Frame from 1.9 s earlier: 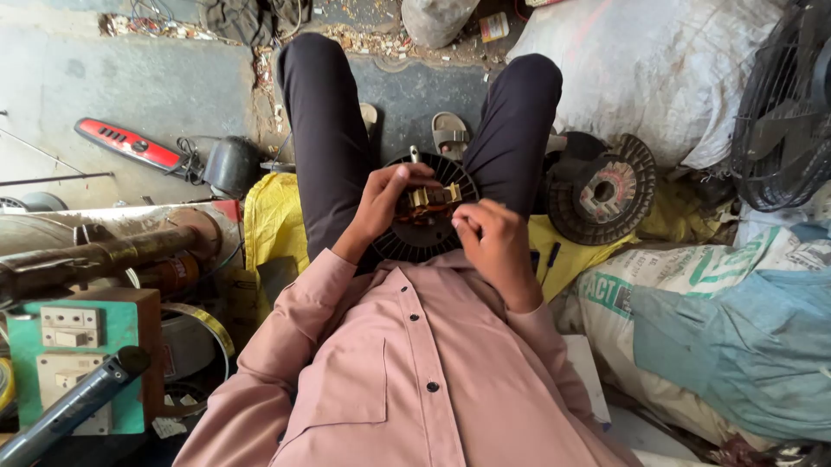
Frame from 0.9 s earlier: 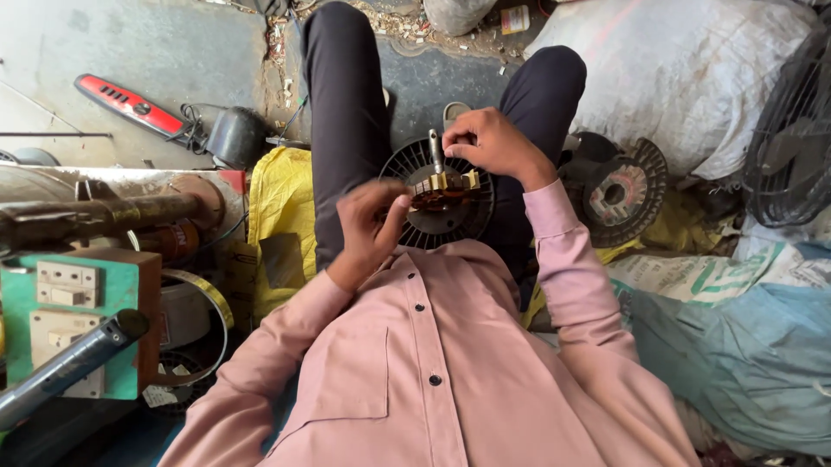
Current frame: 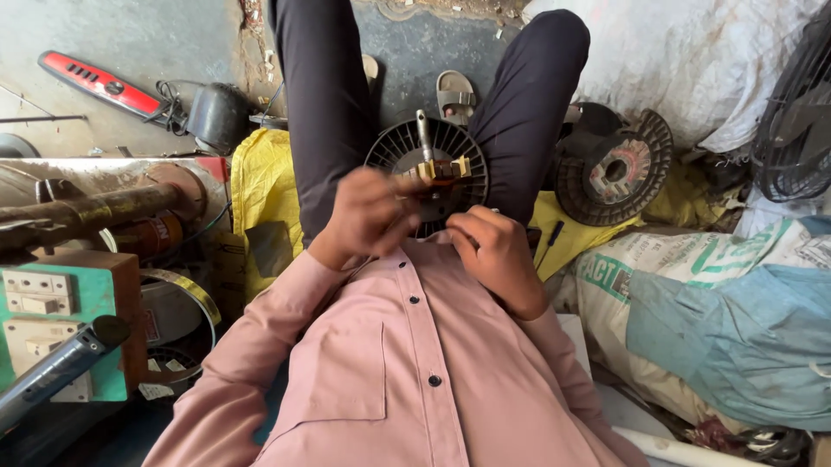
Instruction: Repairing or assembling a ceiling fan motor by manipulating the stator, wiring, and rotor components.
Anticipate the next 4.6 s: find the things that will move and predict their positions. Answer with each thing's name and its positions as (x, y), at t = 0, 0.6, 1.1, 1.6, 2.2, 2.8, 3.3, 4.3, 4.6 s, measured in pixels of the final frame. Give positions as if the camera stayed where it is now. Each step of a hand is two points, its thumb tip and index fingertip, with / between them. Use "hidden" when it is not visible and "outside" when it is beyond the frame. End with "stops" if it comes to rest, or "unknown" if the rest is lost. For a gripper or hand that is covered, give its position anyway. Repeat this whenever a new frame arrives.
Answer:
fan stator with shaft on round black grille: (431, 176) (421, 179) (426, 175) (425, 172) (426, 177) (434, 169) (437, 170) (421, 171) (414, 174)
thin copper wire: (449, 221) (418, 142) (465, 158) (441, 224) (438, 144) (471, 182) (467, 174) (440, 209) (433, 193)
left hand: (415, 219)/(411, 210) (411, 215)/(412, 214) (412, 161)/(431, 147) (423, 236)/(425, 229) (409, 190)/(410, 174) (425, 169)/(442, 142) (440, 155)/(454, 133) (423, 235)/(422, 225) (418, 231)/(415, 217)
right hand: (449, 229)/(451, 222) (421, 143)/(420, 135) (468, 151)/(471, 152) (441, 233)/(443, 227) (438, 139)/(441, 132) (473, 174)/(478, 176) (474, 171)/(479, 171) (447, 219)/(444, 217) (434, 193)/(437, 189)

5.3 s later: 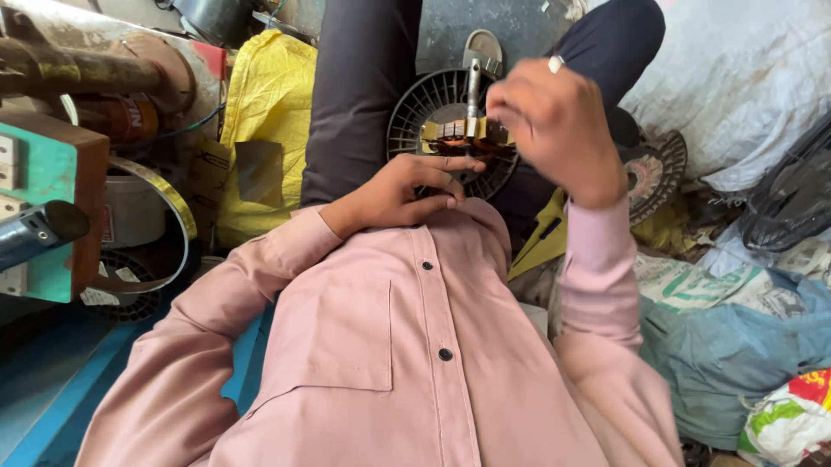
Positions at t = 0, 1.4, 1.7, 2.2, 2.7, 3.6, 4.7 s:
fan stator with shaft on round black grille: (465, 135) (478, 128) (480, 133) (490, 130) (478, 127) (486, 127) (477, 125)
thin copper wire: (487, 114) (496, 165) (497, 102) (516, 96) (496, 172) (491, 88) (480, 193)
left hand: (445, 205)/(455, 202) (436, 210)/(452, 200) (451, 207)/(454, 198) (485, 121)/(509, 105) (449, 65)/(471, 76) (462, 112)/(460, 102) (448, 198)/(469, 190)
right hand: (483, 105)/(496, 103) (496, 186)/(495, 188) (500, 94)/(507, 92) (520, 89)/(522, 83) (494, 177)/(498, 172) (496, 82)/(497, 74) (479, 200)/(482, 198)

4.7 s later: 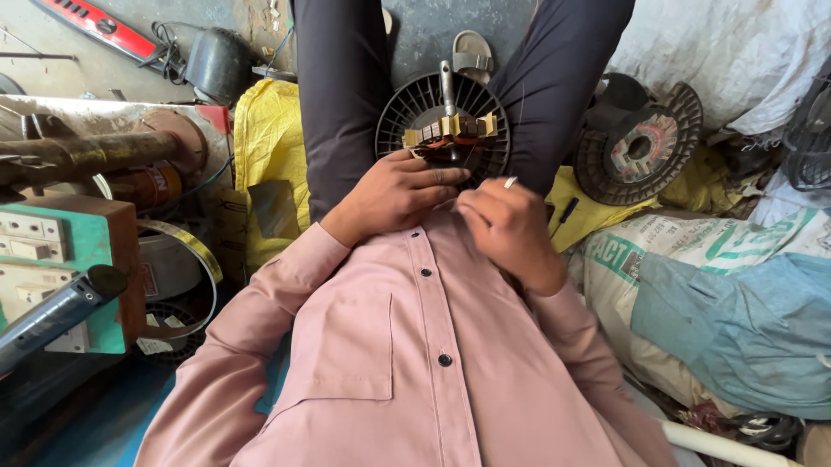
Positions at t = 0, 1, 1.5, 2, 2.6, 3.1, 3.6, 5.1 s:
thin copper wire: (461, 195) (457, 91) (481, 85) (485, 155) (465, 109) (468, 95) (475, 80) (453, 84)
left hand: (437, 205)/(454, 194) (441, 158)/(444, 150) (442, 96)/(459, 81) (449, 119)/(468, 104) (446, 194)/(450, 192) (447, 195)/(449, 198) (401, 120)/(414, 132) (435, 186)/(436, 185)
right hand: (462, 202)/(464, 199) (459, 88)/(461, 82) (482, 79)/(484, 76) (488, 154)/(492, 154) (465, 102)/(473, 103) (465, 85)/(476, 81) (480, 76)/(484, 72) (454, 78)/(463, 73)

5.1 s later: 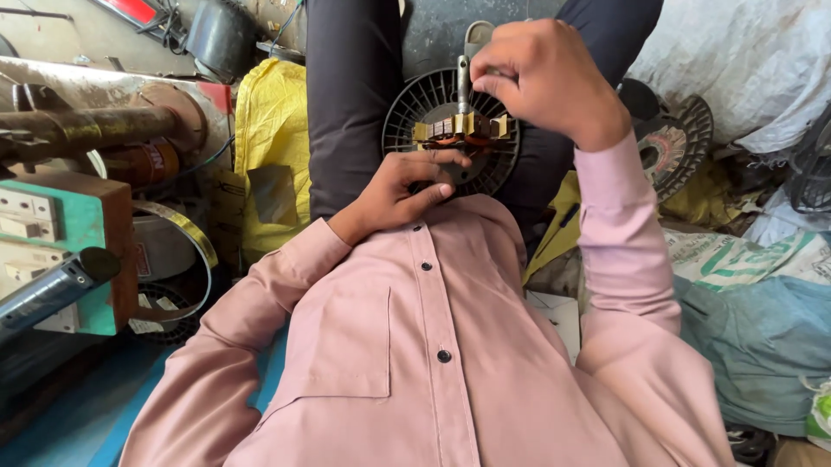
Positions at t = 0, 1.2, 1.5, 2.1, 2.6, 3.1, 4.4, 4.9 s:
fan stator with shaft on round black grille: (461, 131) (459, 121) (456, 127) (456, 127) (464, 119) (457, 119) stops
thin copper wire: (474, 88) (476, 170) (474, 139) (471, 85) (511, 112) (475, 154) (503, 130) (476, 181)
left hand: (449, 191)/(448, 189) (419, 141)/(416, 146) (453, 203)/(453, 194) (417, 140)/(426, 155) (462, 74)/(481, 71) (450, 195)/(442, 185) (447, 90)/(476, 65) (437, 196)/(445, 189)
right hand: (475, 82)/(485, 77) (478, 179)/(481, 173) (474, 160)/(481, 164) (477, 81)/(476, 77) (516, 104)/(516, 109) (473, 184)/(473, 174) (510, 125)/(513, 124) (479, 191)/(480, 185)

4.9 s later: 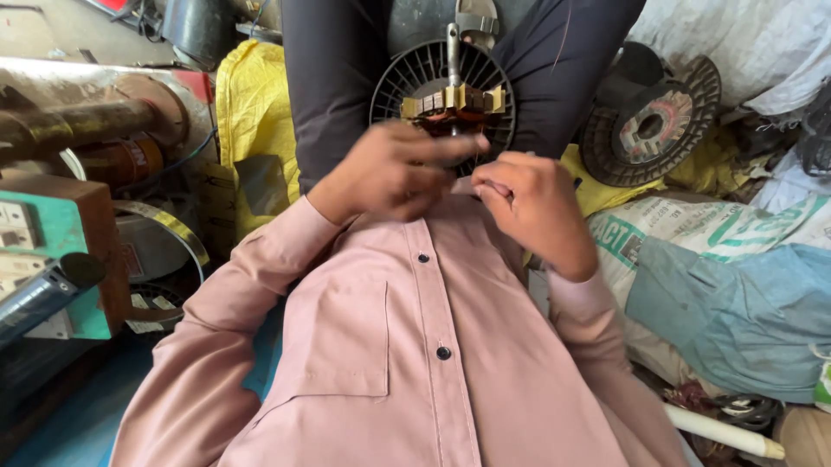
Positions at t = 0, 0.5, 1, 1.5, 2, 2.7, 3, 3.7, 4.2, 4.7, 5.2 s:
thin copper wire: (474, 176) (471, 71) (487, 49) (473, 148) (468, 105) (461, 50) (483, 56) (472, 155) (463, 72) (490, 67) (471, 58)
left hand: (433, 193)/(442, 185) (437, 185)/(442, 183) (429, 83)/(428, 60) (454, 50)/(467, 54) (428, 189)/(437, 183) (399, 121)/(409, 120) (445, 67)/(468, 62) (444, 183)/(451, 174) (439, 173)/(442, 166) (442, 185)/(446, 171) (441, 175)/(442, 166)
right hand: (477, 187)/(478, 181) (474, 59)/(482, 54) (496, 40)/(499, 35) (475, 154)/(481, 152) (462, 139)/(468, 148) (464, 43)/(464, 35) (487, 48)/(489, 41) (473, 178)/(472, 163) (458, 53)/(473, 48) (493, 50)/(512, 58) (467, 50)/(488, 48)

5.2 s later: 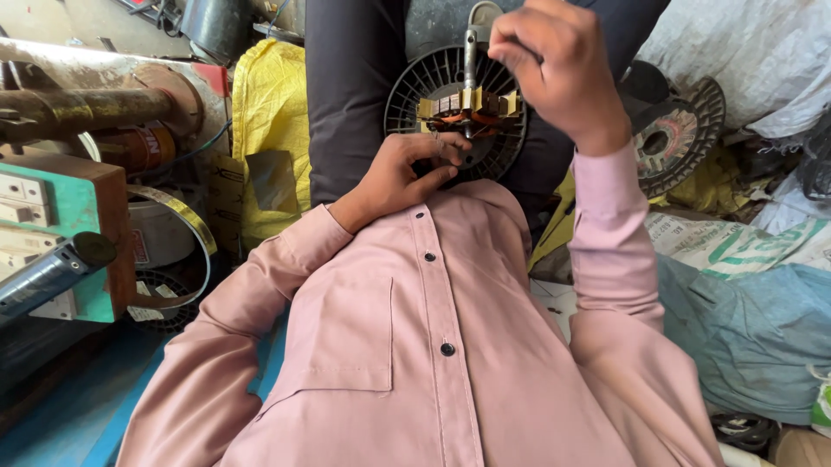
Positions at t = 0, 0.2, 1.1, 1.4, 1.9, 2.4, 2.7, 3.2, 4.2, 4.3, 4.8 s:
fan stator with shaft on round black grille: (466, 109) (469, 107) (501, 120) (501, 122) (495, 120) (485, 118) (483, 128) (480, 130) (497, 115) (493, 112) (480, 110)
thin copper wire: (490, 60) (484, 41) (543, 83) (551, 96) (526, 154) (498, 169) (483, 193) (493, 86) (528, 116) (532, 117) (496, 178)
left hand: (453, 174)/(454, 165) (443, 160)/(448, 156) (487, 102)/(512, 73) (487, 115)/(513, 84) (487, 94)/(508, 69) (474, 94)/(490, 88) (442, 108)/(447, 99) (461, 195)/(464, 195) (494, 123)/(515, 77) (490, 125)/(508, 73) (462, 197)/(467, 192)
right hand: (486, 52)/(506, 51) (486, 27)/(497, 35) (550, 72)/(559, 76) (558, 84)/(564, 87) (531, 151)/(536, 154) (498, 168)/(504, 167) (487, 202)/(487, 197) (492, 74)/(489, 79) (532, 117)/(538, 115) (535, 116)/(540, 116) (499, 192)/(505, 188)

